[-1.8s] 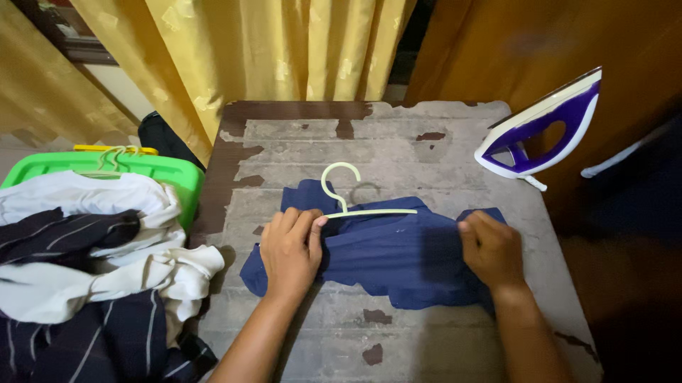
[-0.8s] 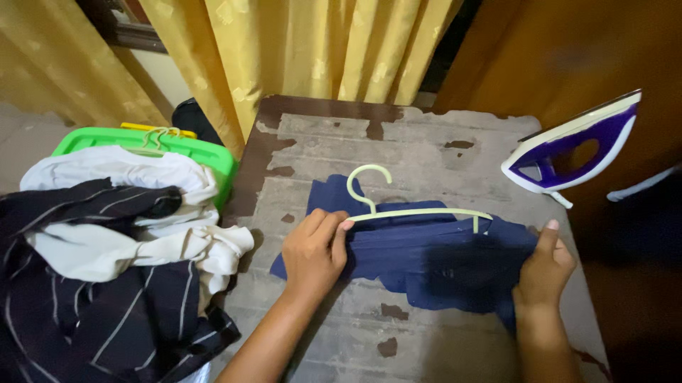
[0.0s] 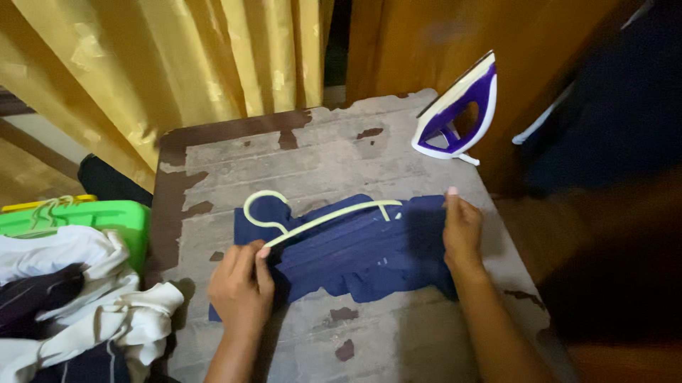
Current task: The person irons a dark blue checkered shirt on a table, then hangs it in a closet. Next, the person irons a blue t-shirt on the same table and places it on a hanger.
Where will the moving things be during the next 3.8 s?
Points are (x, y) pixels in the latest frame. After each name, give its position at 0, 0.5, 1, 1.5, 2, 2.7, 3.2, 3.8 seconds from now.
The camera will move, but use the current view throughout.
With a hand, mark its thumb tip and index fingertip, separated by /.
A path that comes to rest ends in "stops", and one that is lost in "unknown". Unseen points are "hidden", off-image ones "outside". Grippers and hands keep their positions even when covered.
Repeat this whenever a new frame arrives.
blue t-shirt: (346, 251) (342, 258) (342, 258) (345, 261) (341, 256) (335, 255) stops
left hand: (264, 247)/(263, 247) (279, 244)/(274, 247) (279, 242)/(274, 245) (273, 241)/(271, 245) (263, 246)/(262, 249) (270, 243)/(266, 246) (266, 241)/(264, 245) (256, 240)/(255, 244)
right hand: (453, 193)/(447, 217) (401, 226)/(412, 227) (401, 221)/(427, 228) (415, 219)/(437, 227) (422, 214)/(435, 233) (384, 226)/(382, 211) (416, 210)/(417, 209) (405, 221)/(408, 210)

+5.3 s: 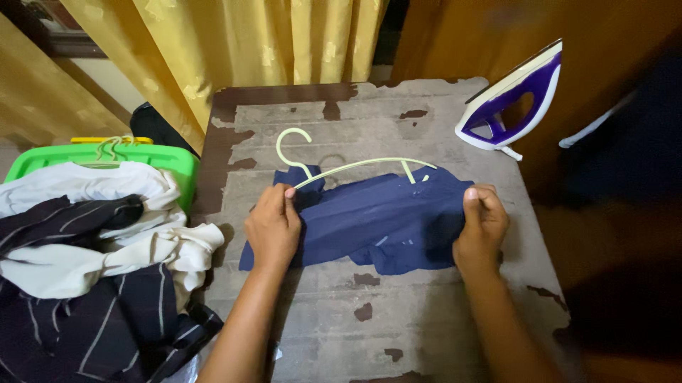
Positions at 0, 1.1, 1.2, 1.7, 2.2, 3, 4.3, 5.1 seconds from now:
pale green plastic hanger: (320, 177) (325, 179) (326, 181) (322, 175) (321, 161) (184, 159) (142, 189) (46, 240)
left hand: (290, 189)/(290, 195) (297, 191)/(295, 197) (297, 191)/(295, 197) (293, 188)/(292, 194) (287, 183)/(288, 188) (209, 197)/(221, 188) (138, 226)/(148, 220) (27, 261)/outside
right hand: (469, 189)/(462, 198) (441, 187)/(448, 197) (442, 186)/(446, 195) (437, 190)/(434, 200) (386, 211)/(391, 211) (374, 226)/(382, 221) (377, 227)/(382, 220) (374, 220)/(376, 213)

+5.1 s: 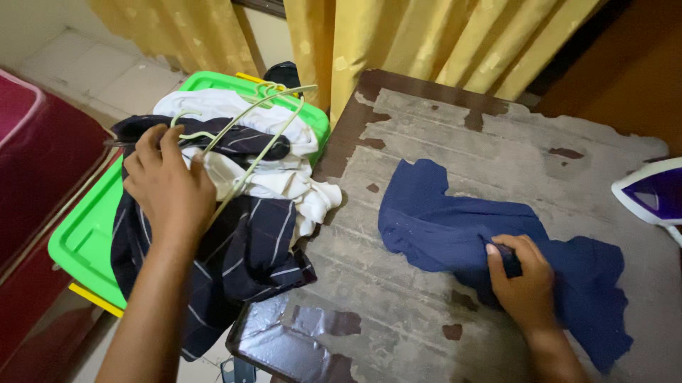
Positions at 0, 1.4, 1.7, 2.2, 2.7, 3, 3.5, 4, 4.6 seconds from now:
blue t-shirt: (490, 245) (498, 251) (504, 256) (520, 258) (560, 221) (631, 186) (590, 277) (479, 264) (486, 277)
pale green plastic hanger: (213, 146) (225, 140) stops
left hand: (199, 157)/(183, 127) (424, 233)/(429, 216) (412, 220)/(413, 212) (420, 195)/(414, 197) (421, 117)/(426, 94) (420, 51)/(432, 34) (404, 150)/(407, 136) (392, 185)/(385, 190) (382, 238)/(384, 235)
right hand: (491, 245)/(496, 239) (616, 263)/(624, 257) (642, 270)/(657, 267) (678, 275)/outside outside outside outside (613, 247)/(611, 247) (620, 333)/(617, 331)

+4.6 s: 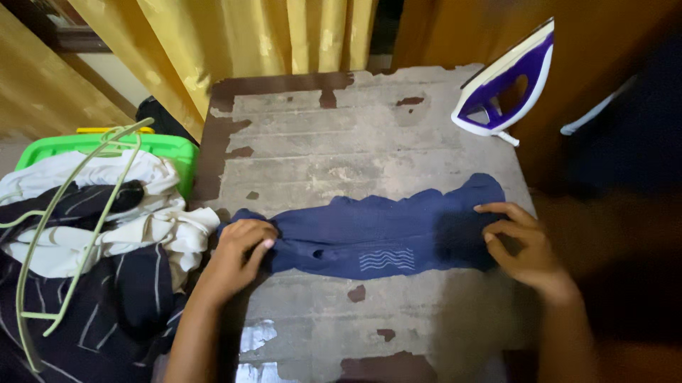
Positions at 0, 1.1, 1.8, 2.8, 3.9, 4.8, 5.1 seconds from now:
blue t-shirt: (373, 236) (376, 236) (388, 243) (378, 231) (382, 232) (359, 237) (361, 237)
left hand: (272, 241)/(274, 238) (326, 274)/(324, 250) (293, 224)/(302, 223) (278, 188)/(275, 182) (292, 211)/(285, 200) (266, 193)/(258, 186) (265, 198)/(261, 191)
right hand: (485, 236)/(483, 235) (454, 260)/(450, 252) (507, 206)/(495, 205) (487, 206)/(488, 193) (497, 213)/(506, 195) (431, 227)/(437, 220) (399, 237)/(404, 225)

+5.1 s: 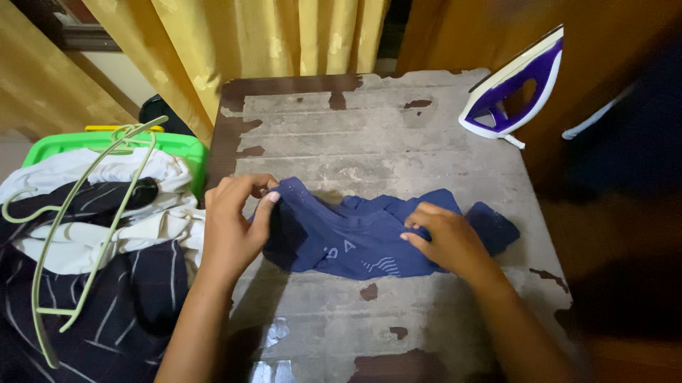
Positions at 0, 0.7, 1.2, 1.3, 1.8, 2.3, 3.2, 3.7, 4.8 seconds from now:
blue t-shirt: (368, 236) (432, 221) (426, 223) (425, 228) (429, 222) (429, 225) (411, 236) (405, 235) (367, 217)
left hand: (276, 197)/(272, 190) (313, 225)/(302, 212) (310, 208)/(303, 197) (317, 205)/(306, 199) (319, 205)/(319, 196) (309, 205)/(302, 201) (329, 221)/(327, 215) (327, 226)/(325, 221) (248, 177)/(252, 168)
right hand: (404, 237)/(409, 225) (572, 162)/(588, 156) (576, 184)/(588, 183) (572, 186)/(583, 184) (574, 179)/(587, 171) (570, 202)/(589, 204) (358, 222)/(359, 220) (359, 224)/(355, 217) (453, 237)/(456, 214)

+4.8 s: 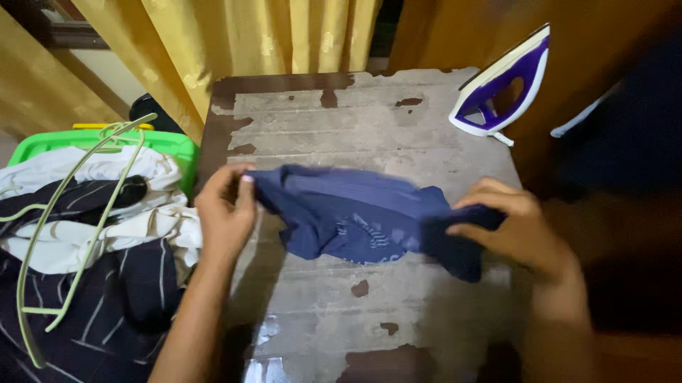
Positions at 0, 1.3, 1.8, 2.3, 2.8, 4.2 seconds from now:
blue t-shirt: (368, 216) (380, 226) (384, 217) (389, 222) (392, 224) (303, 30)
left hand: (250, 175)/(253, 166) (237, 188)/(246, 213) (216, 194)/(209, 184) (222, 199)/(211, 192) (235, 208)/(234, 207) outside
right hand: (453, 236)/(457, 213) (533, 166)/(524, 161) (591, 171)/(597, 167) (587, 179)/(589, 174) (597, 179)/(605, 173) outside

